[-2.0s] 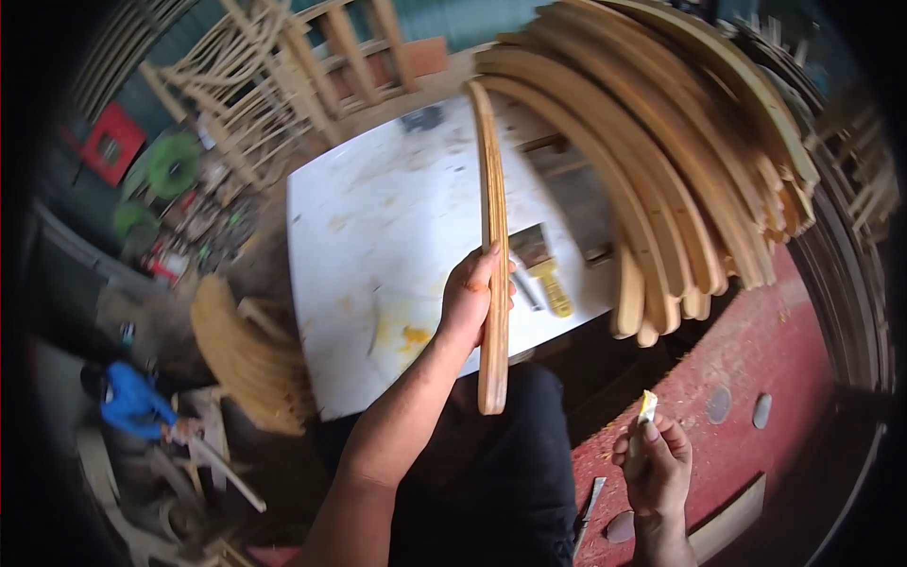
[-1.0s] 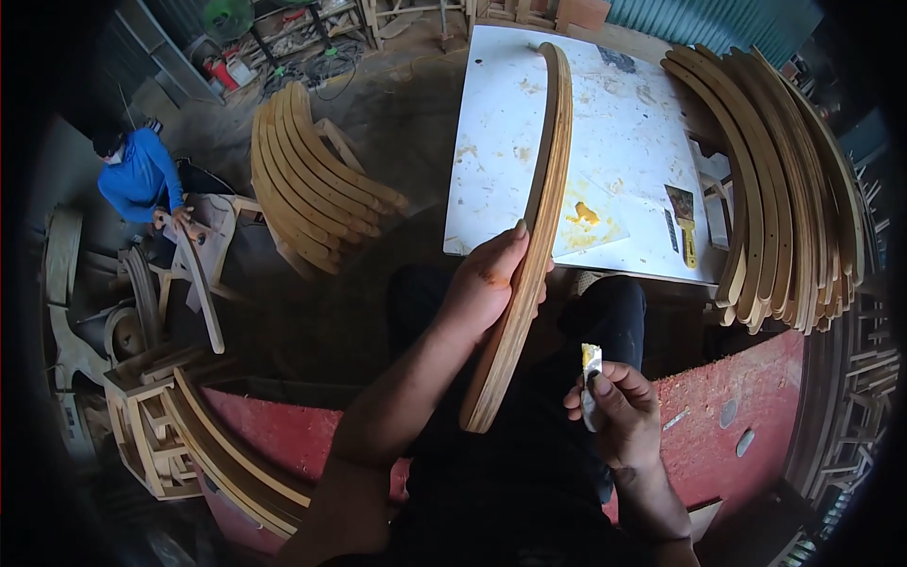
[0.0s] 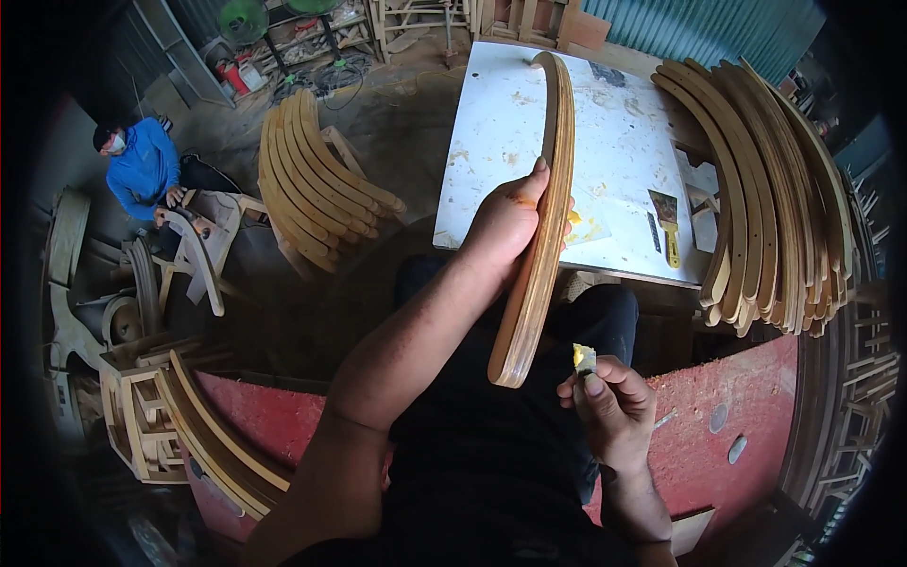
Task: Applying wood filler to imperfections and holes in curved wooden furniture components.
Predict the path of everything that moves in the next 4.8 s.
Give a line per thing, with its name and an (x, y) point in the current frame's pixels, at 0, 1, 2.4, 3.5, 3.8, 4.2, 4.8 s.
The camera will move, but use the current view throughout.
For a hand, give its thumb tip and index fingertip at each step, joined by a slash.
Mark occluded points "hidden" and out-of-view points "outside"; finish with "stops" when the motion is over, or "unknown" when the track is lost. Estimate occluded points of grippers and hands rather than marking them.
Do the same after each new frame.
curved laminated wooden piece: (556, 198) (669, 111) (692, 90) (701, 60) (699, 58) (693, 56) (449, 231)
small metal filler blade: (585, 370) (724, 289) (777, 231) (760, 211) (736, 193) (763, 207) (572, 345)
left hand: (543, 164)/(565, 189) (680, 78)/(691, 113) (697, 49)/(714, 81) (699, 19)/(734, 50) (692, 13)/(727, 40) (685, 9)/(717, 37) (417, 249)/(460, 268)
right hand: (593, 380)/(584, 366) (719, 316)/(730, 290) (768, 265)/(788, 238) (753, 235)/(783, 216) (743, 228)/(759, 206) (753, 228)/(784, 215) (579, 360)/(568, 345)

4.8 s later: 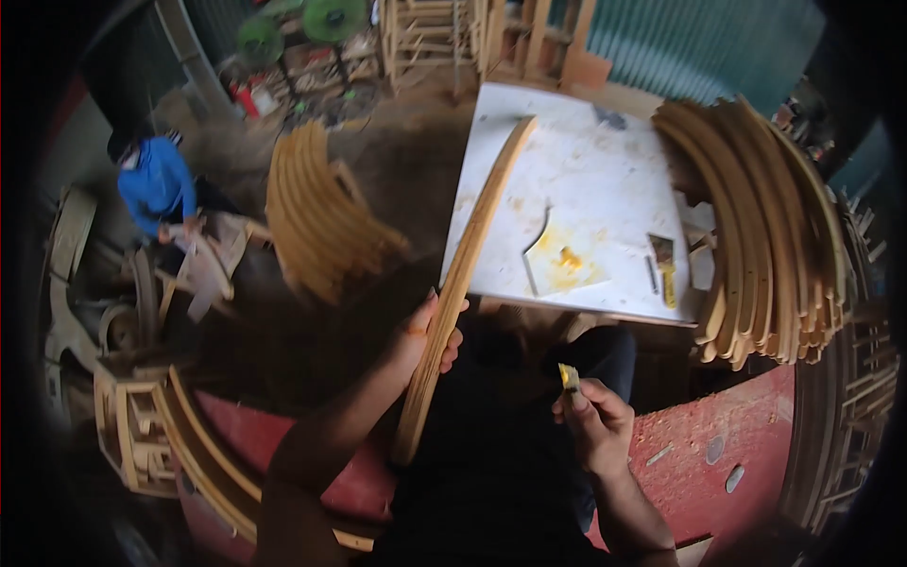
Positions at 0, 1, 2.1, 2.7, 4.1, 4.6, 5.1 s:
curved laminated wooden piece: (458, 276) (501, 322) (530, 337) (523, 333) (511, 323) stops
small metal filler blade: (571, 386) (569, 366) (529, 369) (517, 374) (524, 357) (509, 362) (513, 348)
left hand: (428, 293)/(466, 311) (467, 320)/(509, 345) (509, 333)/(528, 353) (500, 329)/(517, 350) (487, 314)/(507, 343) (487, 319)/(507, 345) (483, 322)/(502, 348)
right hand: (578, 399)/(568, 386) (576, 378)/(567, 366) (530, 392)/(531, 372) (524, 406)/(522, 375) (533, 377)/(528, 358) (520, 377)/(515, 365) (523, 366)/(519, 351)

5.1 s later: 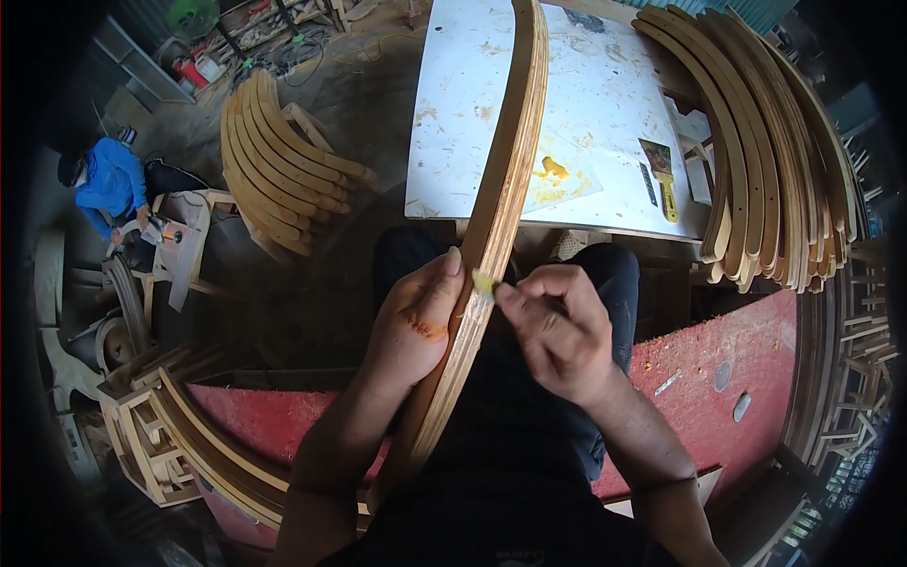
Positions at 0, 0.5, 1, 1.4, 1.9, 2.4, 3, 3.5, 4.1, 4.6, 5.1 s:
small metal filler blade: (493, 288) (492, 313) (508, 314) (484, 319) (518, 293) (495, 289) (502, 310) (495, 270) (488, 262) (505, 308) (497, 278)
left hand: (451, 258)/(480, 287) (448, 254)/(478, 284) (451, 257)/(475, 255) (460, 261)/(474, 245) (455, 256)/(481, 263) (458, 254)/(484, 272) (450, 251)/(476, 272) (443, 248)/(471, 271) (445, 254)/(472, 279) (442, 246)/(476, 280) (444, 247)/(484, 277)
right hand: (508, 309)/(501, 292) (511, 334)/(501, 320) (533, 328)/(515, 310) (529, 331)/(497, 316) (528, 315)/(517, 291) (512, 309)/(502, 292) (517, 315)/(505, 302) (505, 269)/(503, 271) (514, 281)/(505, 263) (522, 327)/(509, 304) (500, 298)/(489, 280)

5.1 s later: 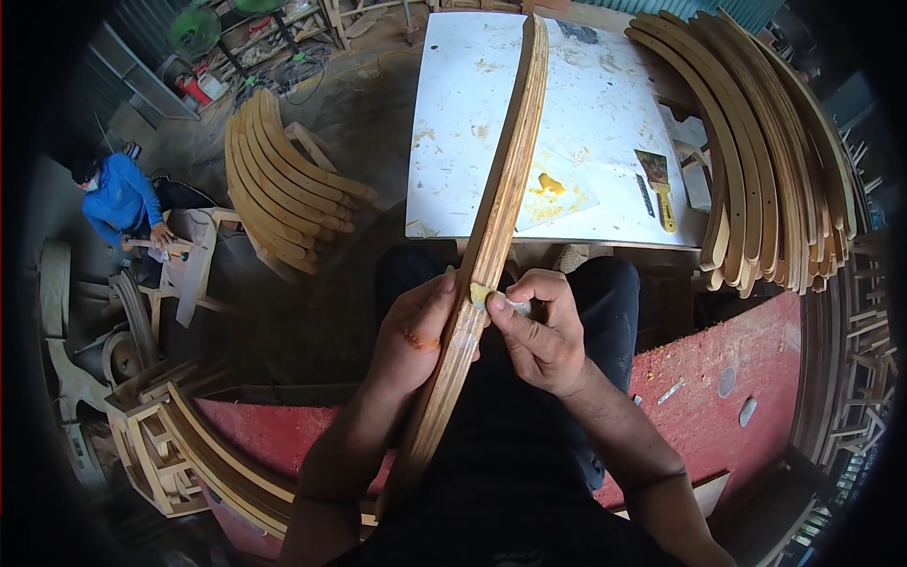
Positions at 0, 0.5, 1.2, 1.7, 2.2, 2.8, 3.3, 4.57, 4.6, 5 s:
small metal filler blade: (492, 298) (517, 295) (508, 274) (504, 325) (492, 310) (482, 333) (471, 345) (482, 331) (477, 339) (485, 308)
right hand: (496, 316)/(483, 300) (535, 295)/(517, 276) (521, 294)/(516, 270) (517, 339)/(507, 322) (513, 328)/(501, 312) (518, 341)/(500, 326) (504, 353)/(485, 342) (504, 333)/(491, 325) (500, 342)/(488, 335) (501, 323)/(490, 309)

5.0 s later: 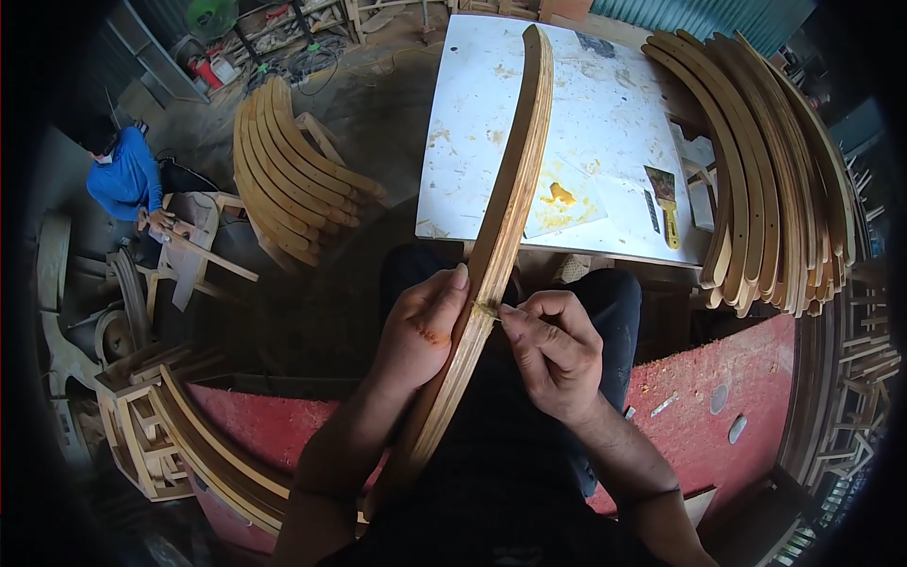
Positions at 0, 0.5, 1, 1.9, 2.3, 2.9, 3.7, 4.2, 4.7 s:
curved laminated wooden piece: (492, 269) (481, 271) (490, 266) (448, 251) (461, 270) (458, 274) (531, 241) (547, 245) (546, 246)
small metal filler blade: (497, 312) (478, 348) (474, 352) (565, 200) (558, 202) (549, 222) (584, 317) (580, 328) (569, 294)
left hand: (456, 270)/(482, 295) (449, 274)/(473, 297) (455, 271)/(472, 299) (401, 304)/(430, 317) (403, 327)/(426, 339) (412, 318)/(434, 333) (458, 291)/(496, 313) (462, 306)/(500, 310) (486, 293)/(515, 286)
right hand: (511, 328)/(503, 313) (508, 349)/(487, 335) (508, 361)/(486, 349) (569, 219)/(566, 207) (561, 221)/(557, 212) (557, 226)/(551, 227) (592, 329)/(584, 306) (587, 340)/(576, 316) (575, 317)/(574, 291)

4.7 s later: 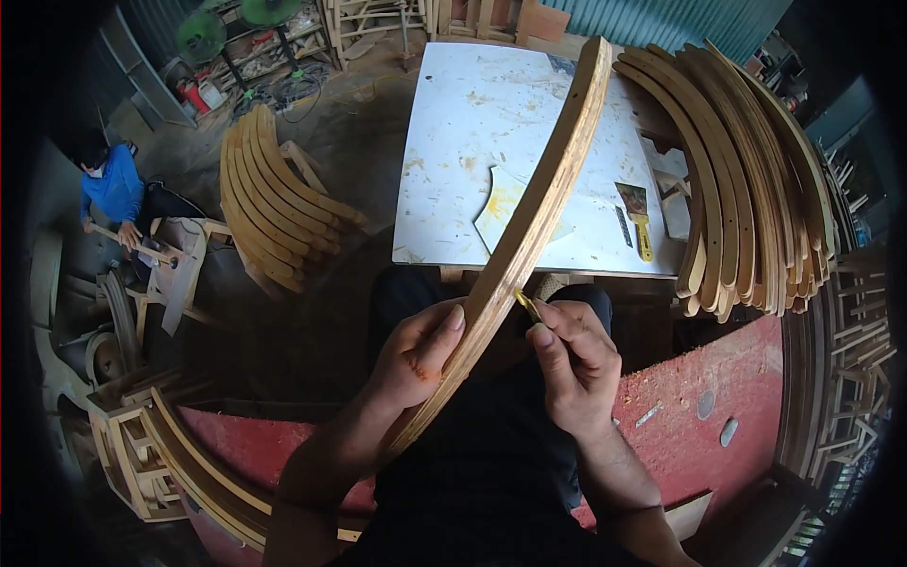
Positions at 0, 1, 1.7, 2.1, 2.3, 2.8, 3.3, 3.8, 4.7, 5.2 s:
curved laminated wooden piece: (510, 266) hidden (497, 265) (507, 268) (498, 267) (486, 272) (495, 265) (501, 262) stops
small metal filler blade: (531, 310) (508, 314) (508, 338) (505, 311) (493, 334) (503, 320) (512, 304) (492, 329) (516, 306) (527, 289)
right hand: (538, 331)/(536, 307) (515, 332)/(512, 312) (526, 358)/(516, 334) (517, 325)/(514, 312) (505, 350)/(499, 332) (517, 338)/(511, 321) (527, 322)/(520, 305) (509, 347)/(503, 330) (527, 321)/(522, 311) (541, 312)/(540, 290)

